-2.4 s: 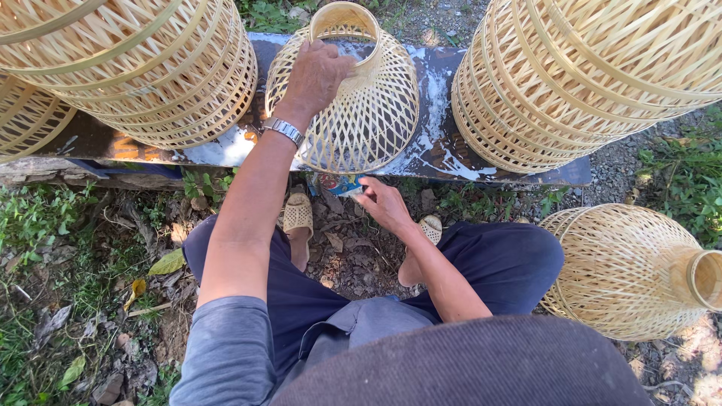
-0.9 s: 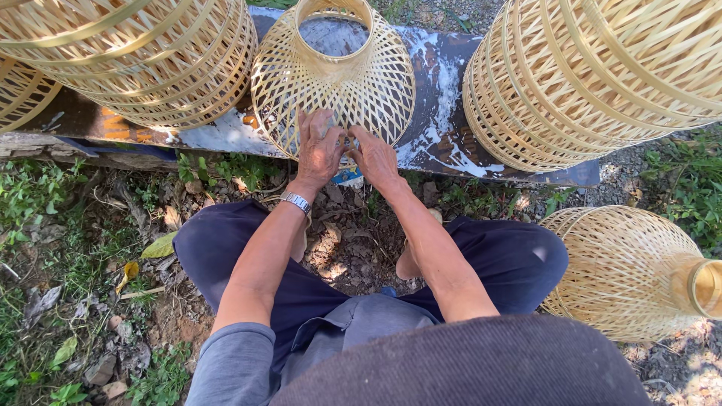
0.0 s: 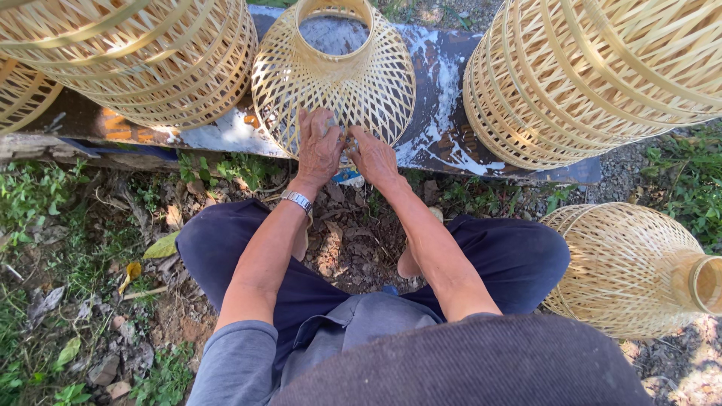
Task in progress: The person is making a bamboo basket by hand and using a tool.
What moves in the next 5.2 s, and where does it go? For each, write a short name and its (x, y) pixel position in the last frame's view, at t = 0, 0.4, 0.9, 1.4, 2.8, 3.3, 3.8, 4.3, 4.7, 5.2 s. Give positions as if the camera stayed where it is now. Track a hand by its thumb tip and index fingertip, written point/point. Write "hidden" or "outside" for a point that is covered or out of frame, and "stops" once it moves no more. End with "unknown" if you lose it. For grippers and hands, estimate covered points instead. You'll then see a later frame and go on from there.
woven bamboo basket with narrow neck: (334, 85) (334, 83) (332, 83) (334, 84) (357, 118) (366, 124) (364, 123) (367, 127) (365, 125) (364, 118)
left hand: (344, 144)/(338, 135) (347, 148)/(339, 139) (346, 147)/(339, 138) (347, 147)/(342, 141) (353, 60)/(356, 39) (371, 64)/(371, 45) (382, 60)/(371, 47) (396, 58)/(388, 43) (389, 60)/(389, 37) (360, 59)/(357, 42)
right hand: (350, 154)/(353, 132) (360, 157)/(366, 132) (355, 156)/(361, 134) (358, 157)/(364, 132) (390, 185)/(414, 144) (382, 203)/(411, 162) (390, 186)/(406, 163) (386, 181)/(390, 172) (384, 183)/(388, 171) (456, 167)/(455, 154)

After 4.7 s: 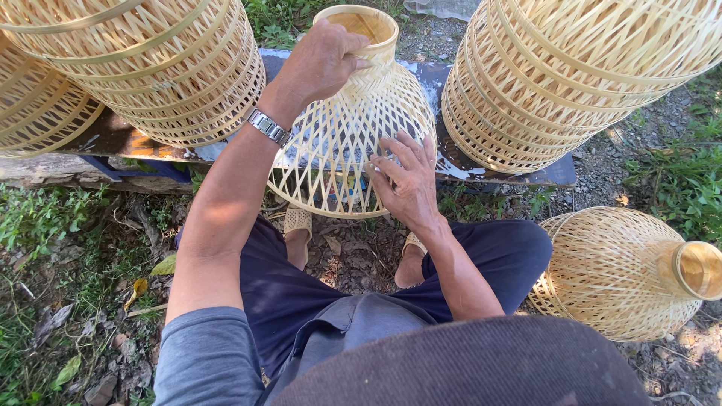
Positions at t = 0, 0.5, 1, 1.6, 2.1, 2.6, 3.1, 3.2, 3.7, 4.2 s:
woven bamboo basket with narrow neck: (351, 122) (352, 120) (362, 113) (348, 109) (349, 112) (339, 115) (341, 117) (344, 121) (344, 107) (343, 110)
left hand: (369, 64)/(367, 45) (344, 64)/(341, 51) (342, 48)/(325, 47) (361, 37)/(356, 27) (364, 43)/(356, 35) (367, 45)/(356, 43) (360, 48)/(350, 47) (351, 43)/(341, 42) (349, 31)/(330, 31) (364, 28)/(351, 30)
right hand: (371, 175)/(373, 163) (440, 164)/(442, 156) (394, 179)/(397, 166) (349, 188)/(372, 145) (349, 191)/(371, 155) (334, 193)/(355, 153) (334, 188)/(356, 152) (368, 175)/(400, 138) (394, 175)/(421, 153) (339, 186)/(362, 147)

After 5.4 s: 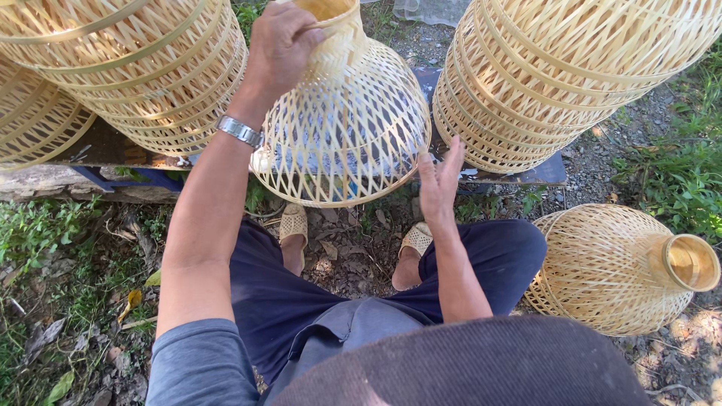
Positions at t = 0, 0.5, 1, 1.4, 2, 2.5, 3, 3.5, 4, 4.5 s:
woven bamboo basket with narrow neck: (337, 107) (328, 96) (313, 112) (315, 113) (322, 121) (326, 130) (334, 125) (351, 114) (341, 107) (338, 124)
left hand: (324, 35)/(311, 37) (316, 43)/(300, 33) (309, 48)/(300, 34) (309, 58)/(295, 52) (313, 67)/(304, 51) (321, 66)/(307, 63) (311, 68)/(305, 57) (322, 55)/(301, 63) (326, 41)/(314, 38) (353, 45)/(340, 43)
right hand: (420, 152)/(453, 136) (486, 181)/(483, 148) (403, 222)/(399, 196) (410, 209)/(416, 195) (351, 198)/(369, 154) (345, 202)/(366, 168) (428, 163)/(442, 142) (397, 181)/(392, 174) (379, 200)/(393, 173) (339, 198)/(358, 159)

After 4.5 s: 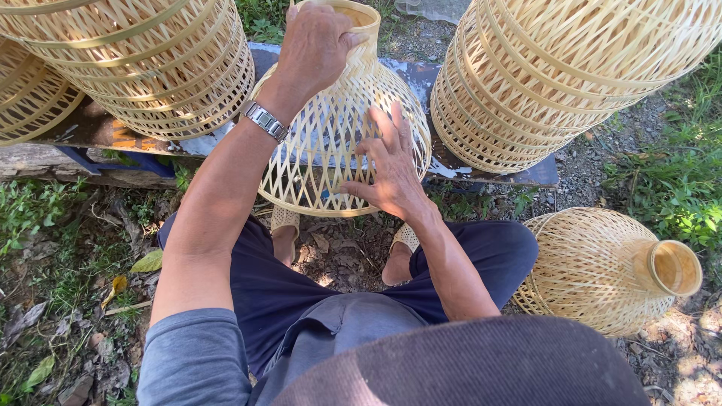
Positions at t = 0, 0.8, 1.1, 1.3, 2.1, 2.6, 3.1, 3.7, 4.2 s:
woven bamboo basket with narrow neck: (342, 116) (351, 103) (355, 105) (348, 102) (351, 120) (343, 121) (376, 116) outside (718, 293)
left hand: (362, 38)/(348, 35) (322, 39)/(318, 28) (330, 48)/(313, 48) (327, 40)/(305, 40) (341, 52)/(338, 42) (348, 83)/(340, 74) (335, 92)/(325, 55) (325, 151)/(324, 138) (339, 164)/(341, 153)
right hand: (339, 191)/(360, 153) (427, 162)/(428, 149) (389, 180)/(394, 167) (386, 196)/(394, 194) (364, 192)/(390, 158) (383, 166)/(402, 120) (413, 105)/(410, 96) outside outside

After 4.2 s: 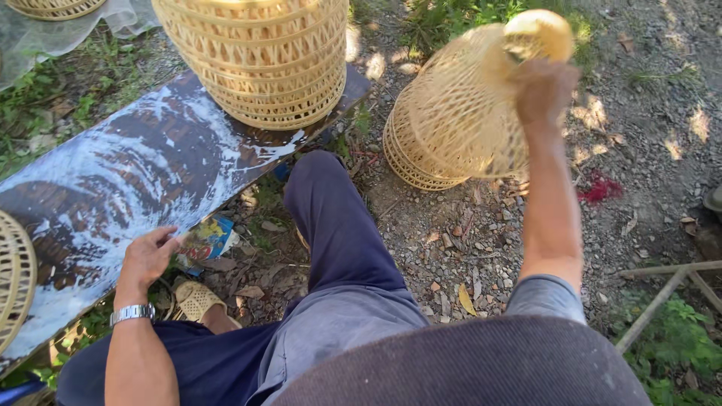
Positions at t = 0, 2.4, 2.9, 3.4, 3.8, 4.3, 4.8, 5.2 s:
woven bamboo basket with narrow neck: (479, 99) (391, 137) stops
woven bamboo basket with narrow neck: hidden hidden hidden (55, 170) (78, 194) (91, 183) stops
small metal cutting tool: hidden hidden hidden hidden hidden (199, 209) (184, 207) (185, 209)
left hand: (178, 240)/(173, 228) (152, 252)/(137, 240) (133, 256)/(113, 241) (22, 261)/outside (74, 243)/(40, 230) (91, 178)/(27, 154) (95, 146)/(84, 145) (91, 153)/(88, 150)

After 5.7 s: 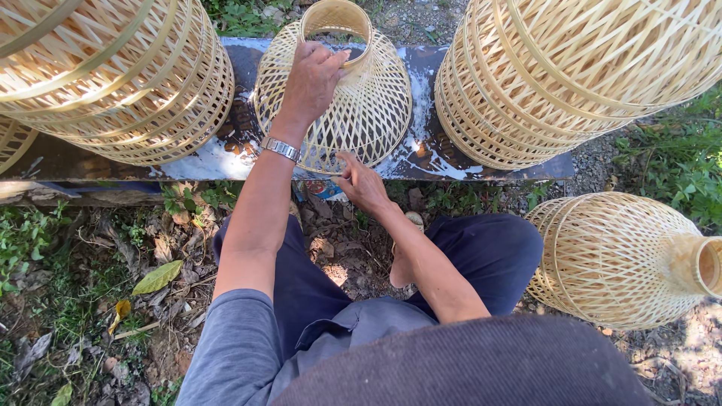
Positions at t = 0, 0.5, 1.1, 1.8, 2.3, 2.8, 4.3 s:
woven bamboo basket with narrow neck: (334, 92) (329, 88) (330, 89) (329, 97) (326, 97) (324, 98) (351, 94)
left hand: (344, 74)/(347, 53) (344, 73)/(342, 63) (341, 70)/(340, 67) (309, 71)/(317, 64) (317, 81)/(326, 65) (292, 46)/(295, 31) (285, 53)/(271, 51)
right hand: (336, 181)/(340, 155) (319, 170)/(320, 144) (325, 164)/(320, 143) (360, 229)/(363, 213) (363, 226)/(367, 216) (365, 208)/(370, 196) (376, 179)/(379, 164)

